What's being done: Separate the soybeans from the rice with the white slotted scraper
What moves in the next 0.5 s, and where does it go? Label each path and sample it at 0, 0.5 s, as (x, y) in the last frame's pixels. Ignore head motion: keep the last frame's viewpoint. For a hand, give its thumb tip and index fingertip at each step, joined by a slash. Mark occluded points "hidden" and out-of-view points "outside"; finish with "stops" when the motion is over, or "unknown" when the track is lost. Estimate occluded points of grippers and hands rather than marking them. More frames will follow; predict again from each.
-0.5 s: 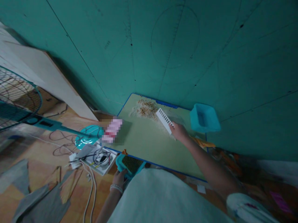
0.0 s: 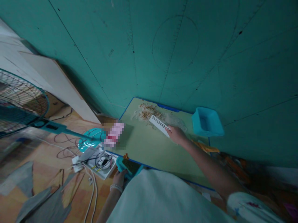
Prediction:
white slotted scraper: (160, 125) (146, 112)
right hand: (166, 129)/(167, 130) (153, 115)/(153, 117)

